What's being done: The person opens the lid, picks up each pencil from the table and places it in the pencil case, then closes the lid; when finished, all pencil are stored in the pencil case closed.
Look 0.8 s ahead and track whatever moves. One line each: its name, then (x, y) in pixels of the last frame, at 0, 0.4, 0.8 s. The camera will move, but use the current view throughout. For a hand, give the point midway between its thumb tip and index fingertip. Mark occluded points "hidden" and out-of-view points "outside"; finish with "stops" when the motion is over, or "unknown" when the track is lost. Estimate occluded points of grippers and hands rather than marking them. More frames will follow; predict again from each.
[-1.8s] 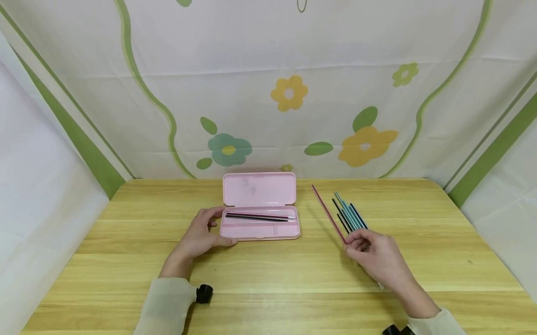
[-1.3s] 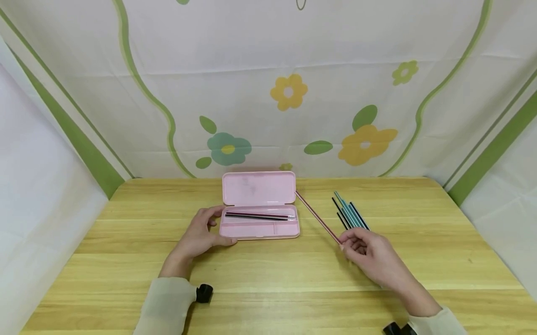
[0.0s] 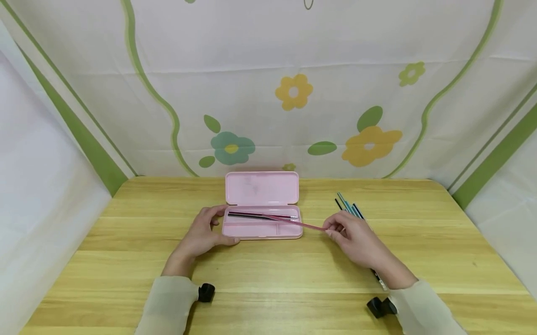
red pencil: (297, 223) (289, 221) (280, 219)
right hand: (327, 233) (321, 230) (312, 226)

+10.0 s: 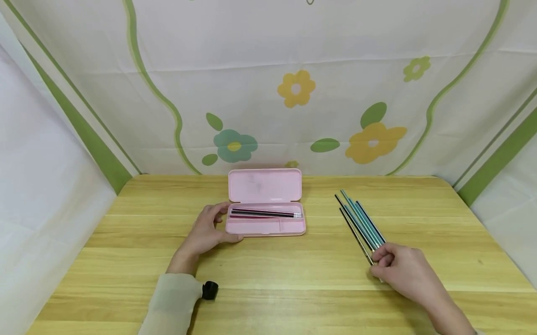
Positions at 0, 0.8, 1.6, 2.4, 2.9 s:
black pencil: (361, 245) (360, 242) (351, 235) (337, 221) (321, 214)
right hand: (376, 269) (377, 269) (373, 261) (364, 242) (351, 231)

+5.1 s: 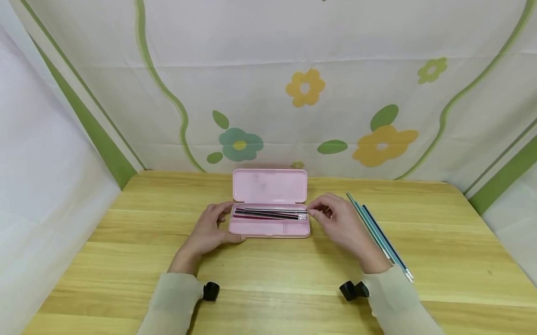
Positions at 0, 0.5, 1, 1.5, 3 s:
black pencil: (277, 210) (274, 213) (273, 216) (271, 216) (265, 218)
right hand: (310, 212) (308, 213) (305, 213) (298, 213) (295, 219)

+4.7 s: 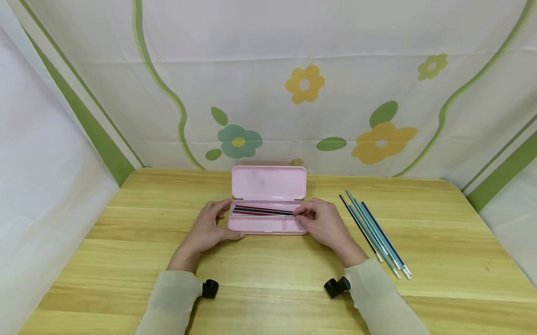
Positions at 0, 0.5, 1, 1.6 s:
right hand: (297, 218) (299, 217) (304, 216) (325, 221)

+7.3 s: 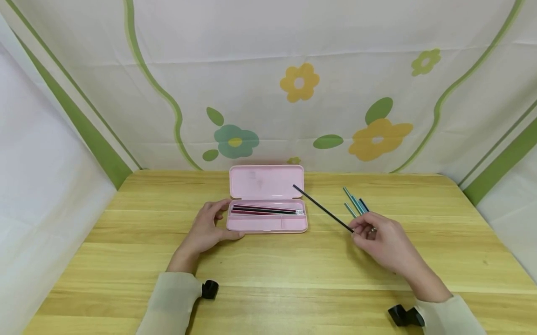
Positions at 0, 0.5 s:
black pencil: (326, 210) (318, 202)
right hand: (355, 234) (345, 226)

